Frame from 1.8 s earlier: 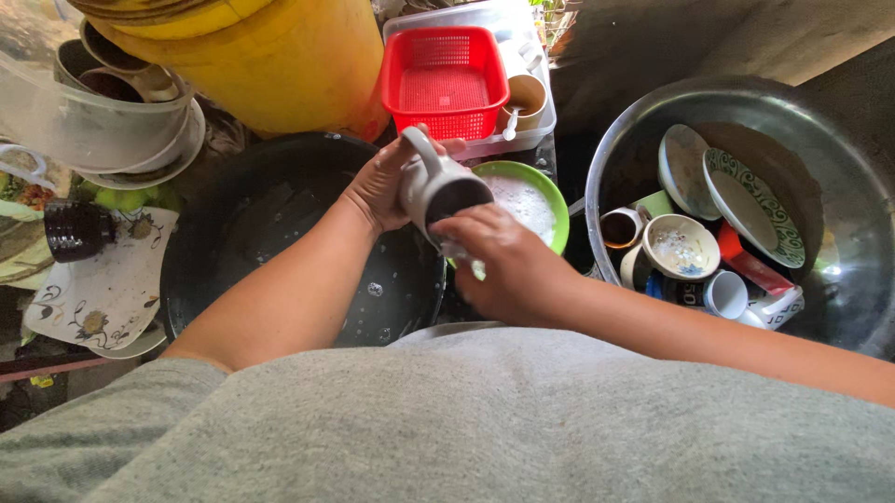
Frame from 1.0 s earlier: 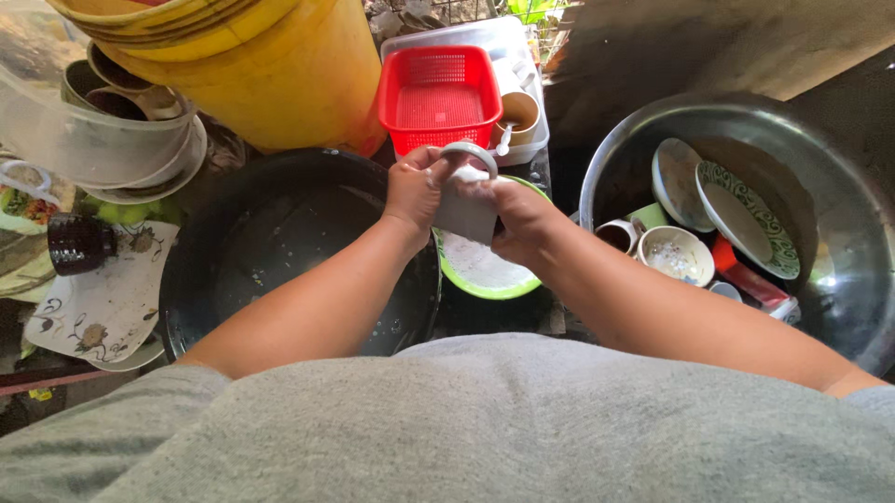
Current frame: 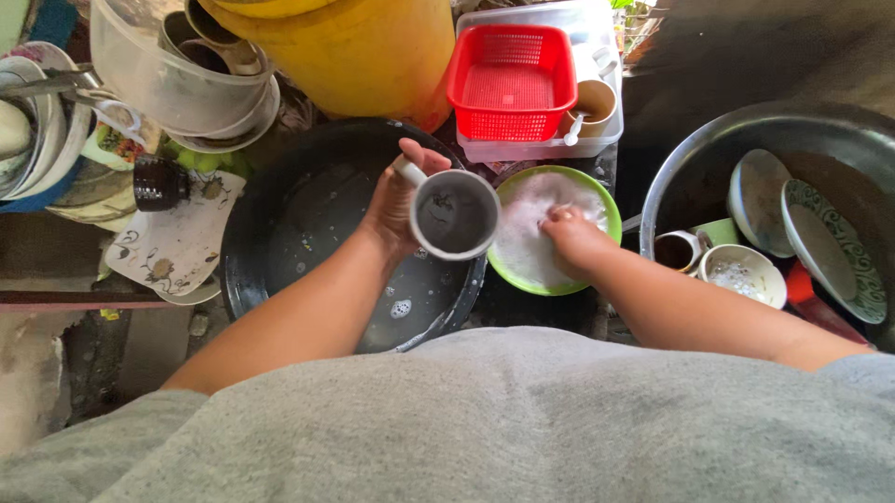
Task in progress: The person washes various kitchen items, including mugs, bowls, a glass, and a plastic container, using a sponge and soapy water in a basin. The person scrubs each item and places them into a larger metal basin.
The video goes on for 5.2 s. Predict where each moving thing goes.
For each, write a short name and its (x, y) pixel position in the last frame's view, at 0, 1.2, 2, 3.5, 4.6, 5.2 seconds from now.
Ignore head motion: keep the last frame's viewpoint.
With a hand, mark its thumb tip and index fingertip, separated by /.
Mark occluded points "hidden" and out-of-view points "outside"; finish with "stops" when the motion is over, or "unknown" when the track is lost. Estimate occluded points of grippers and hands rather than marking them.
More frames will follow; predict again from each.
light gray mug: (453, 214) (469, 202) (403, 214) (520, 187) (495, 200) (488, 191)
soapy sponge: (548, 222) (552, 139) (556, 212) (530, 174) hidden hidden
left hand: (405, 149)/(440, 164) (425, 148)/(461, 163) (383, 235)/(398, 218) (518, 131)/(524, 129) (466, 125)/(509, 169) (489, 105)/(502, 164)
right hand: (563, 245)/(541, 227) (535, 142)/(559, 140) (548, 241)/(540, 223) (508, 189)/(500, 174) (519, 277)/(507, 247) (520, 232)/(484, 187)

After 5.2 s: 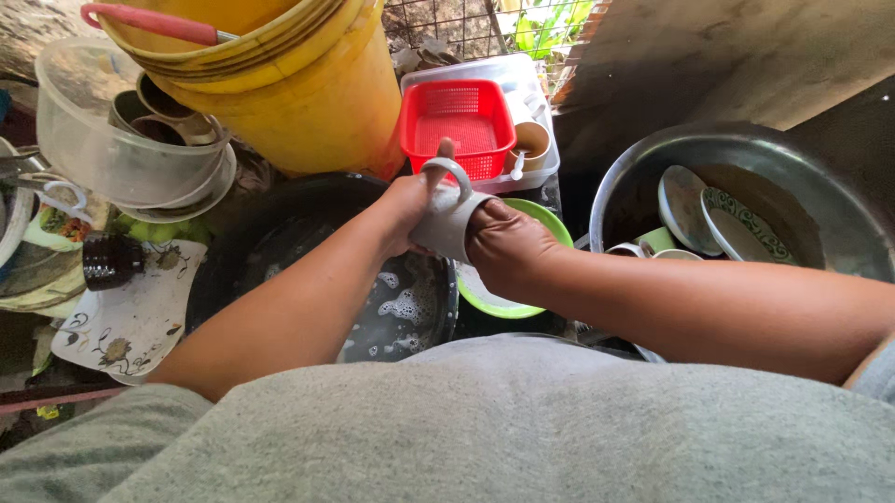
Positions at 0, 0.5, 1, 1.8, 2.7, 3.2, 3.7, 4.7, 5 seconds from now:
light gray mug: (452, 219) (481, 211) (470, 184) (485, 196) (479, 195) (486, 203) (474, 188) (478, 203) (473, 229)
left hand: (444, 142)/(462, 194) (472, 140)/(480, 167) (427, 133)/(456, 134) (479, 129)/(496, 154) (477, 151)/(485, 162) (462, 158)/(496, 195) (461, 147)/(481, 161) (467, 151)/(479, 165) (474, 181)/(484, 193)
right hand: (485, 254)/(448, 216) (473, 217)/(455, 203) (529, 147)/(498, 144) (464, 263)/(453, 215) (469, 239)/(453, 200) (496, 187)/(471, 181) (446, 226)/(440, 211) (462, 249)/(454, 217) (476, 281)/(460, 241)

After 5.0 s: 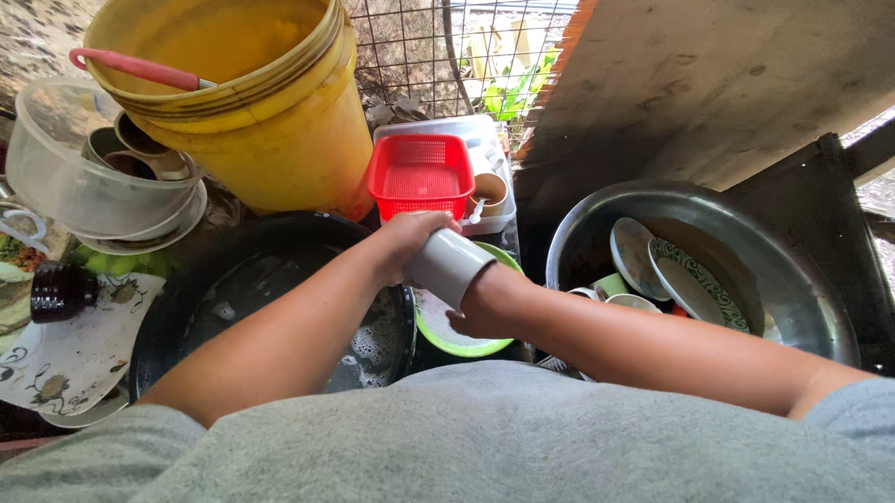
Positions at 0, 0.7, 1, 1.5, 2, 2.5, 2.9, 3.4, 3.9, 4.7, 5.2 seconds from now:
light gray mug: (447, 265) (446, 260) (465, 273) (457, 279) (457, 279) (480, 289) (482, 276) (474, 282) (460, 276) (490, 256) (461, 238)
soapy sponge: hidden hidden (494, 234) (508, 266) (486, 248) (473, 239) (493, 219) (503, 254) (501, 249) (510, 221) (493, 256)
left hand: (449, 221)/(459, 232) (416, 207)/(452, 211) (457, 249)/(463, 250) (425, 293)/(431, 266) (434, 288)/(427, 261) (467, 277)/(457, 251) (445, 272)/(454, 253) (449, 308)/(469, 275) (446, 298)/(456, 271) (459, 254)/(478, 240) (475, 252)/(472, 240)
right hand: (450, 316)/(435, 277) (441, 298)/(435, 281) (469, 230)/(458, 236) (483, 295)/(485, 262) (493, 250)/(484, 237) (461, 242)/(471, 234) (480, 205)/(477, 224) (470, 291)/(464, 273) (506, 260)/(486, 238) (498, 218)/(464, 221) (495, 221)/(471, 215)

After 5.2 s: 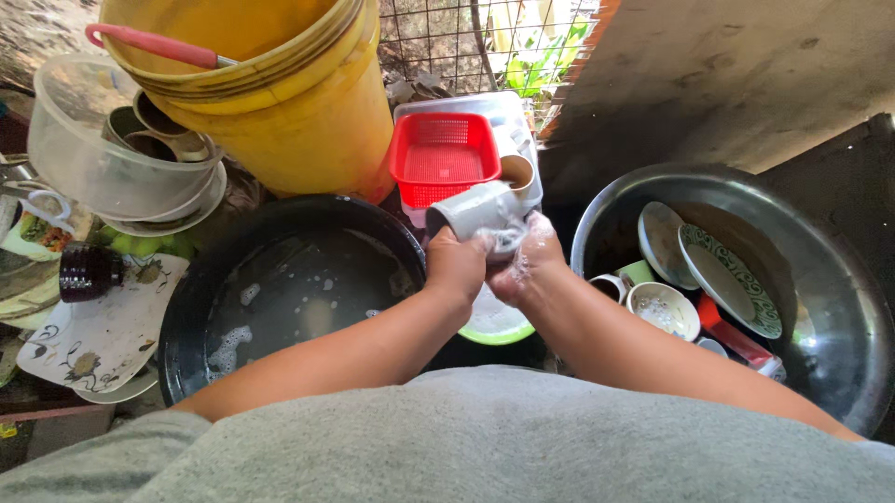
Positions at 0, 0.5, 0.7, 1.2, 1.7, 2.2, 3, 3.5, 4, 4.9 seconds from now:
light gray mug: (475, 219) (489, 231) (473, 239) (463, 249) (470, 241) (484, 247) (476, 232) (459, 245) (466, 219) (469, 191)
soapy sponge: (509, 238) (529, 253) (520, 249) (526, 237) (509, 222) (508, 201) (516, 206) hidden hidden hidden
left hand: (491, 234)/(488, 222) (477, 222)/(490, 217) (453, 221)/(473, 220) (413, 217)/(443, 230) (426, 216)/(460, 224) (437, 220)/(468, 232) (460, 194)/(498, 216) (453, 179)/(469, 200) (438, 163)/(458, 170) (455, 142)/(472, 152)
right hand: (511, 201)/(486, 195) (517, 221)/(498, 224) (507, 237)/(509, 242) (520, 232)/(513, 220) (491, 214)/(494, 199) (495, 210)/(495, 197) (509, 196)/(485, 202) (457, 297)/(446, 256) (476, 186)/(457, 192) (484, 250)/(471, 222)

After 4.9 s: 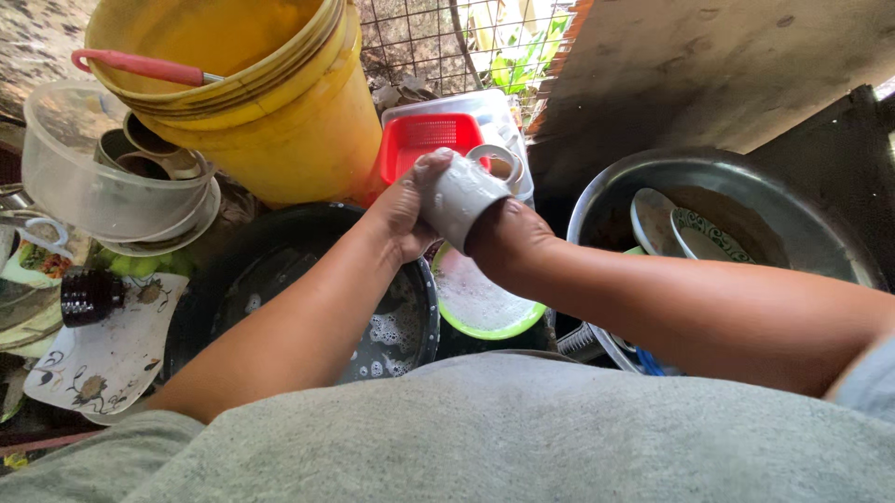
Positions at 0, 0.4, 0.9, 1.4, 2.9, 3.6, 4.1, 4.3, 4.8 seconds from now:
light gray mug: (461, 200) (460, 199) (469, 235) (448, 211) (458, 217) (444, 186) (452, 201) (458, 202) (452, 225)
soapy sponge: hidden hidden (492, 152) hidden (493, 204) hidden hidden hidden hidden
left hand: (444, 153)/(462, 162) (432, 172)/(459, 160) (431, 215)/(469, 218) (422, 155)/(448, 174) (421, 165)/(437, 176) (408, 141)/(423, 133) (431, 157)/(448, 146) (439, 157)/(456, 154) (444, 175)/(454, 195)
right hand: (481, 257)/(466, 230) (464, 190)/(451, 183) (479, 150)/(488, 165) (479, 266)/(485, 259) (480, 191)/(474, 205) (517, 137)/(453, 144) (488, 179)/(452, 163) (448, 236)/(428, 215) (499, 251)/(466, 236)

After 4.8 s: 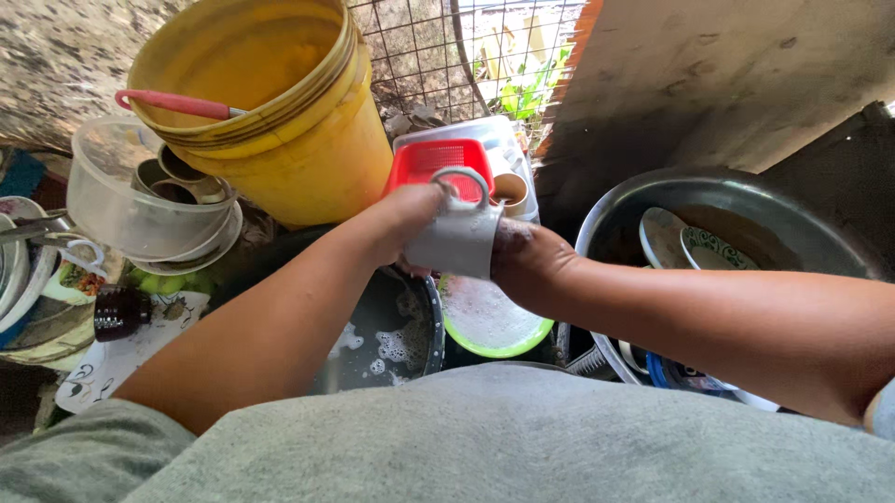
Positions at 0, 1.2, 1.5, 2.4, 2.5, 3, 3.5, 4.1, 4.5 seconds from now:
light gray mug: (454, 236) (472, 279) (458, 271) (486, 267) (490, 263) (484, 221) (465, 261) (474, 270) (486, 247)
soapy sponge: hidden (513, 259) (510, 297) (495, 203) (507, 205) (515, 250) (520, 286) (465, 233) (518, 212)
left hand: (446, 188)/(456, 207) (445, 284)/(462, 285) (435, 283)/(446, 276) (449, 264)/(454, 263) (452, 258)/(461, 255) (479, 234)/(484, 225) (451, 283)/(448, 250) (470, 270)/(478, 247) (448, 258)/(466, 229)
right hand: (500, 261)/(468, 247) (500, 265)/(511, 256) (507, 301)/(507, 286) (480, 196)/(475, 195) (488, 193)/(482, 187) (511, 216)/(494, 226) (516, 280)/(509, 281) (456, 246)/(448, 224) (479, 176)/(467, 193)

